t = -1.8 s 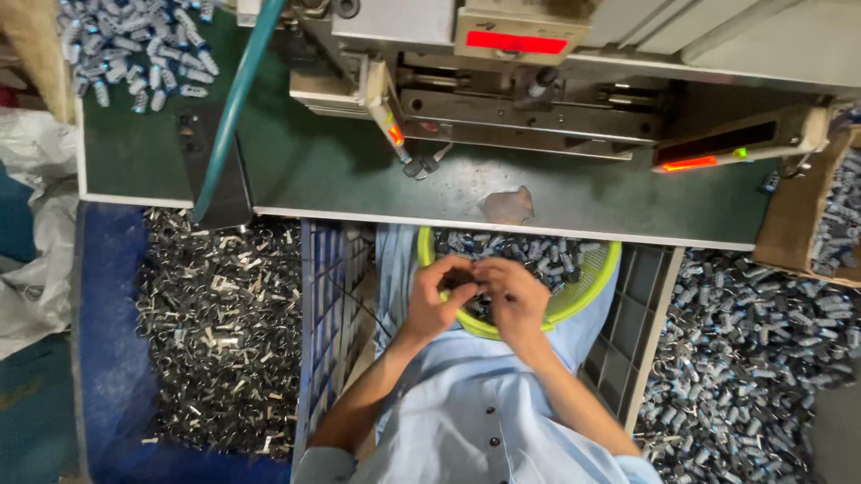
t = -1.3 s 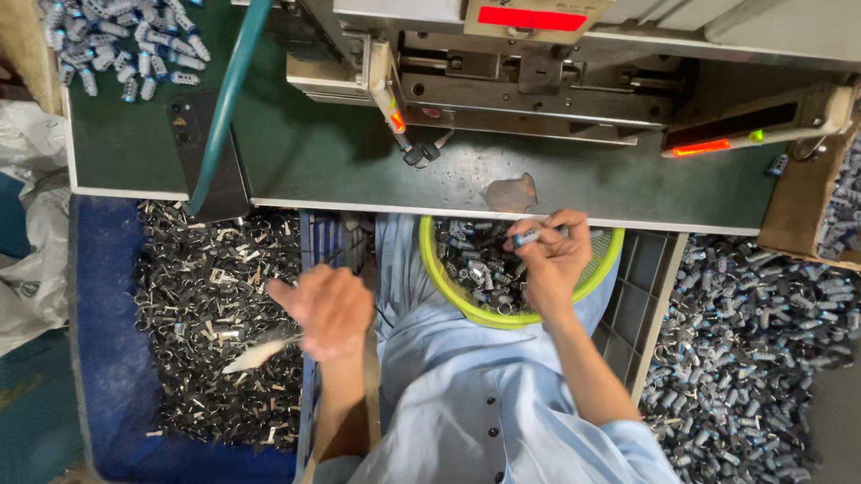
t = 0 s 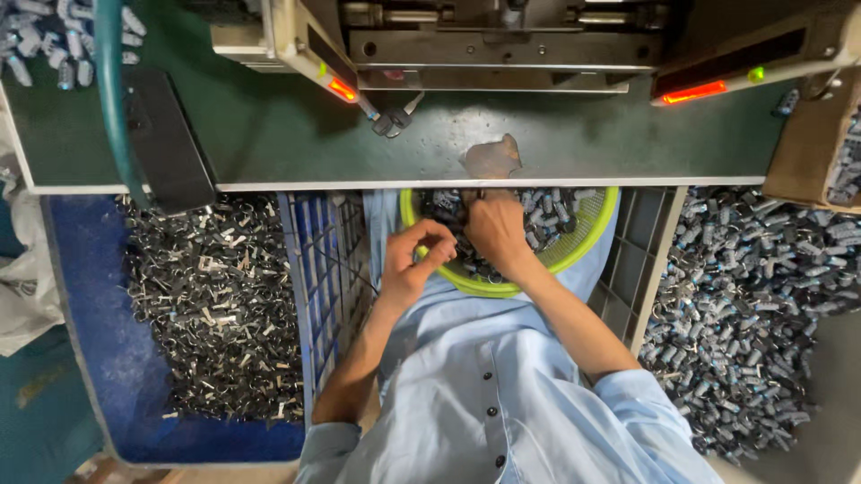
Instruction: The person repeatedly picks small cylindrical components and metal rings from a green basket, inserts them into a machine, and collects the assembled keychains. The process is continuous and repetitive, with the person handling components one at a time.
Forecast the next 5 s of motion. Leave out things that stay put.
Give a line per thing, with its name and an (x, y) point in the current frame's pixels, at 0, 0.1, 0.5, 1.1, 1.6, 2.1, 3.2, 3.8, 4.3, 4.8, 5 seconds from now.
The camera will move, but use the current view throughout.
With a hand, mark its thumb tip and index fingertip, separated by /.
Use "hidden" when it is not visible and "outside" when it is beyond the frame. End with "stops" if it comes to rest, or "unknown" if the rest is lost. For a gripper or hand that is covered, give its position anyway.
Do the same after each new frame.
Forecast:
grey lock cylinder with blue end: hidden hidden (489, 229) (488, 242) (490, 233) (527, 19) hidden hidden hidden hidden hidden
grey lock cylinder with blue end: hidden hidden hidden hidden hidden hidden (392, 233) (435, 204) (456, 131) (489, 20) (489, 20)
left hand: (445, 243)/(447, 242) (442, 248)/(444, 248) (461, 249)/(457, 232) (451, 254)/(456, 235) (448, 286)/(457, 271) (440, 258)/(449, 262) (376, 240)/(371, 224) (389, 273)/(374, 252) (444, 267)/(437, 246) (440, 243)/(441, 240) (452, 252)/(454, 243)
right hand: (467, 206)/(464, 190) (471, 209)/(467, 193) (475, 245)/(479, 232) (481, 244)/(492, 226) (489, 236)/(501, 227) (550, 50)/(554, 37) (415, 243)/(411, 230) (432, 210)/(445, 207) (482, 25)/outside (451, 214)/(447, 195) (462, 254)/(458, 232)

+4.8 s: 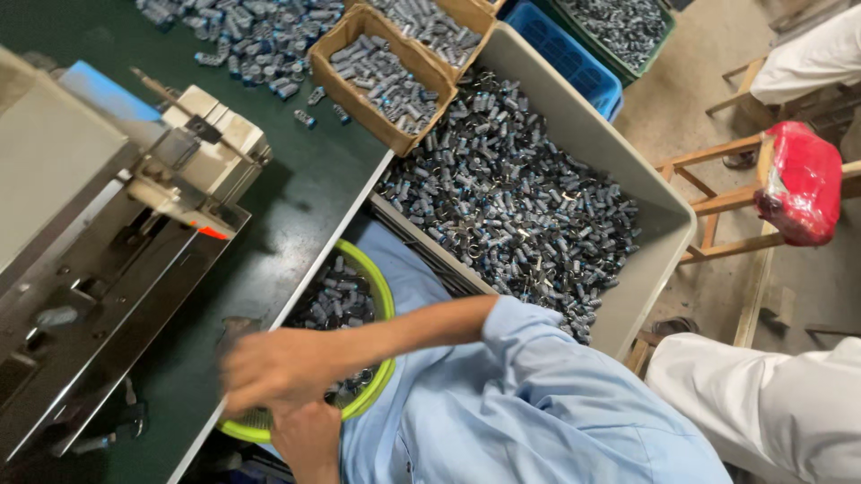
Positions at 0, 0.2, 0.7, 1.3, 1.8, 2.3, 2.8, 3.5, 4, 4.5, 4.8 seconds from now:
grey lock cylinder with blue end: hidden hidden hidden (300, 370) (157, 272) (136, 273) (117, 275) hidden hidden hidden hidden
grey lock cylinder with blue end: hidden hidden hidden hidden hidden hidden (319, 359) (194, 313) (57, 302) hidden hidden
grey lock cylinder with blue end: hidden hidden hidden hidden hidden hidden hidden hidden hidden (308, 376) (292, 386)
black-headed keys on a ring: hidden hidden hidden hidden hidden hidden (310, 385) (278, 431) (261, 477) hidden hidden
left hand: (316, 393)/(314, 391) (323, 392)/(315, 386) (308, 395)/(283, 392) (290, 416)/(272, 407) (307, 458)/(298, 448) (316, 346)/(300, 340) (318, 377)/(303, 374) (284, 419)/(277, 412) (262, 464)/(285, 449) (287, 413)/(272, 412) (280, 428)/(268, 418)
right hand: (247, 403)/(217, 406) (315, 395)/(290, 390) (324, 382)/(302, 388) (305, 365)/(308, 345) (168, 272)/(153, 280) (178, 271)/(160, 273) (337, 346)/(324, 341) (202, 300)/(203, 279) (162, 333)/(154, 337) (311, 381)/(298, 376) (306, 378)/(306, 358)

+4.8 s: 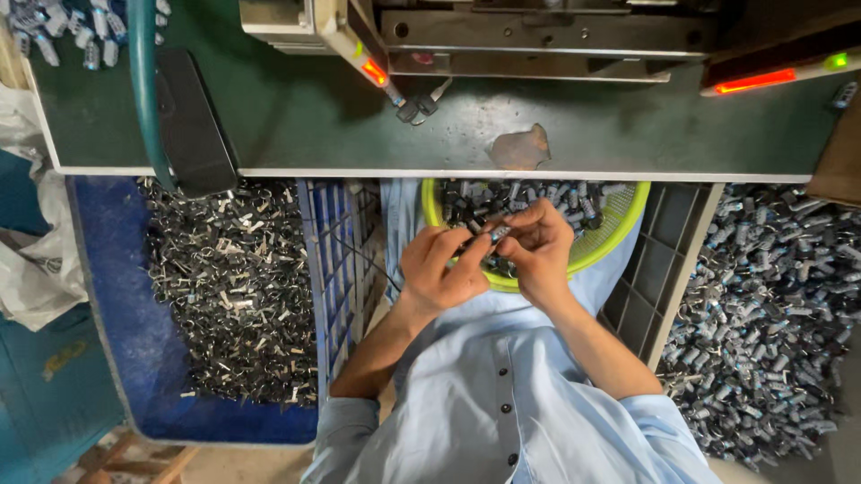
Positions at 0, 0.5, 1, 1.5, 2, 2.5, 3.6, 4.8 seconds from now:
grey lock cylinder with blue end: (499, 233) (595, 71) hidden hidden hidden hidden hidden hidden
grey lock cylinder with blue end: hidden hidden hidden hidden (521, 235) (605, 58) hidden hidden
black-headed keys on a ring: hidden hidden hidden (492, 236) (487, 248) (433, 252) hidden hidden
left hand: (469, 248)/(484, 238) (454, 264)/(451, 247) (506, 204)/(502, 184) (499, 235)/(489, 221) (499, 249)/(496, 241) (446, 244)/(460, 246) (489, 243)/(486, 236) (507, 184)/(522, 160)
right hand: (499, 234)/(515, 223) (580, 85)/(604, 82) unknown

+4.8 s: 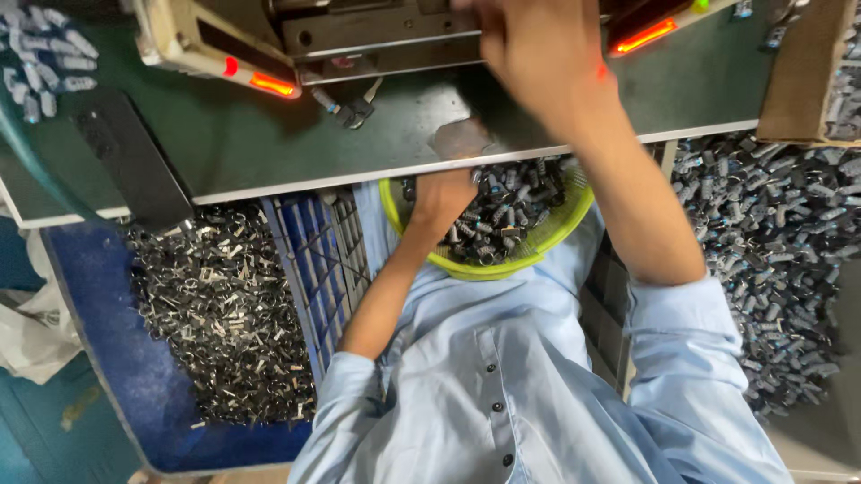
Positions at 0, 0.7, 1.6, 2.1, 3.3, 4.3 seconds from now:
grey lock cylinder with blue end: hidden (485, 214) (509, 39) hidden hidden hidden
black-headed keys on a ring: hidden (454, 220) (431, 228) (409, 242) hidden hidden
left hand: (468, 172)/(478, 146) (470, 223)/(464, 210) (441, 229)/(438, 222) (427, 238)/(433, 244) (364, 174)/(382, 177) (400, 105)/(389, 122)
right hand: (501, 57)/(485, 47) (498, 213)/(498, 209) (517, 60)/(545, 50) (494, 106)/(505, 67) unknown

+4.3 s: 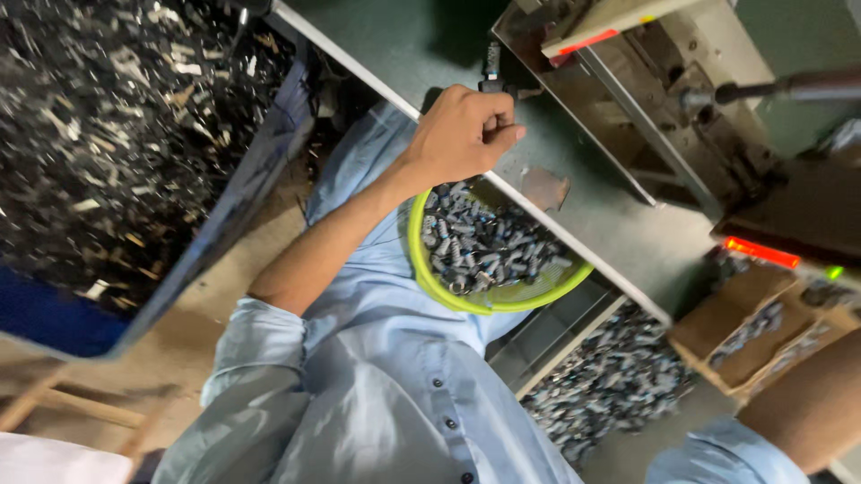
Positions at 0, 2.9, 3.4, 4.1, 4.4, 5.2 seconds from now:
left hand: (520, 131)/(499, 132) (513, 122)/(492, 127) (478, 125)/(456, 126) (468, 113)/(452, 118) (454, 111)/(436, 117) (416, 222)/(420, 184)

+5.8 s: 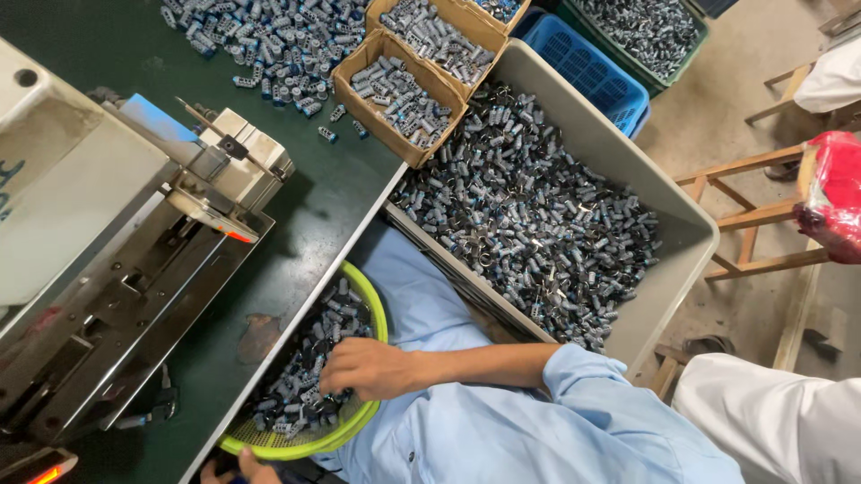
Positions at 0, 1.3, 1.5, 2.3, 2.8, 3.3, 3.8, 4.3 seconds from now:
grey lock cylinder with blue end: hidden (298, 414) (305, 422) (306, 337) hidden hidden hidden hidden
left hand: (239, 427)/(212, 423) (306, 426)/(288, 423) (310, 430)/(298, 426) (266, 449)/(278, 418) (290, 419)/(296, 417) (328, 387)/(308, 398) (329, 382)/(310, 378) (325, 388)/(317, 385)
right hand: (348, 389)/(324, 391) (303, 418)/(292, 403) (308, 428)/(303, 416) (309, 356)/(297, 336) (179, 287)/(142, 289) (206, 283)/(169, 295) (341, 361)/(324, 358) (340, 360)/(334, 350)

